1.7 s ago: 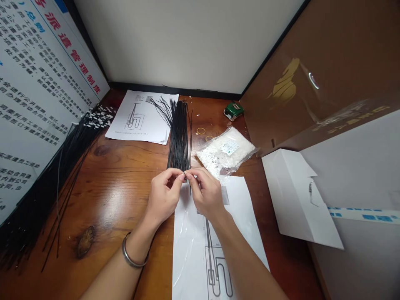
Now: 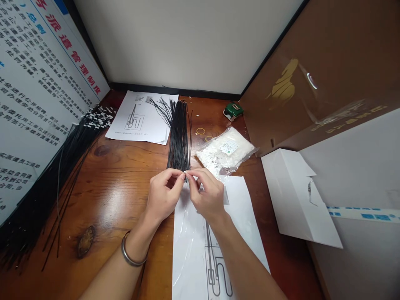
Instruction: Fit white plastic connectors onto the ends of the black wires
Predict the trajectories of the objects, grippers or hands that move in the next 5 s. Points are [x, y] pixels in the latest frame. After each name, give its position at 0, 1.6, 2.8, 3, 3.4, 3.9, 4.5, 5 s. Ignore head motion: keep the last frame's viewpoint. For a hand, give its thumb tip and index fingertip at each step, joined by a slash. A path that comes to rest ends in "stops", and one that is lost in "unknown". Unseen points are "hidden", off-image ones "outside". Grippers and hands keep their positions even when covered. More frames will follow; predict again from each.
thin black wire: hidden hidden [177, 150] [176, 150] [181, 149] [176, 170] [171, 195] [168, 194]
left hand: [184, 176]/[186, 178] [171, 168]/[169, 158] [176, 171]/[180, 172] [175, 171]/[179, 173] [178, 172]/[180, 170] [173, 168]/[177, 167] [177, 174]/[178, 173] [175, 165]/[178, 171]

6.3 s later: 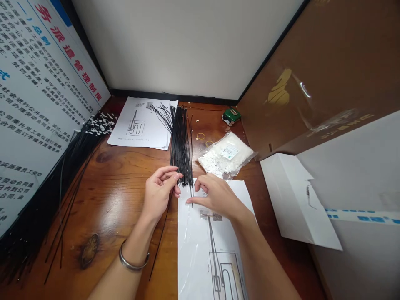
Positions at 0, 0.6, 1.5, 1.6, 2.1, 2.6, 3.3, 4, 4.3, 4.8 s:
thin black wire: [164, 227] [169, 227] [169, 232] [169, 234] [173, 236] [172, 242] stops
small white plastic connector: hidden hidden hidden hidden hidden hidden [216, 162] [184, 171] [185, 172] [186, 174]
left hand: [182, 173]/[177, 169] [184, 176]/[182, 173] [180, 173]/[181, 173] [180, 172]/[181, 173] [183, 173]/[183, 175] [186, 175]/[186, 177] [186, 177]/[186, 178] [186, 177]/[187, 177] [185, 177]/[186, 180] [189, 179]/[189, 183]
right hand: [187, 201]/[199, 193] [189, 183]/[195, 184] [172, 197]/[175, 210] [172, 199]/[176, 213] [226, 173]/[221, 175] [229, 172]/[220, 165] [220, 166]/[215, 166] [186, 172]/[185, 170] [187, 175]/[187, 169] [188, 177]/[189, 172]

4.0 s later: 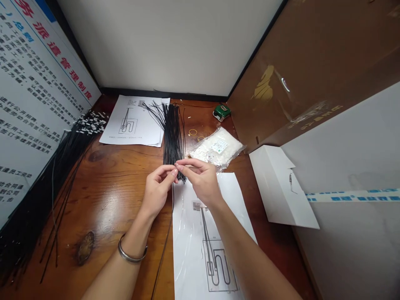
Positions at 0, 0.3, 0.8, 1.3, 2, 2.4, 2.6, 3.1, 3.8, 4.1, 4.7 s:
thin black wire: [168, 233] [168, 232] [168, 230] [169, 231] [163, 230] [161, 231] stops
small white plastic connector: [176, 165] [177, 167] [178, 168] [179, 169] [180, 170] stops
left hand: [178, 171]/[179, 171] [177, 171]/[178, 175] [181, 172]/[181, 177] [179, 173]/[181, 179] stops
right hand: [177, 166]/[177, 164] [178, 169]/[179, 163] [180, 171]/[181, 167] [182, 171]/[182, 168] [181, 172]/[181, 171] [182, 172]/[181, 170] [182, 172]/[182, 172] stops

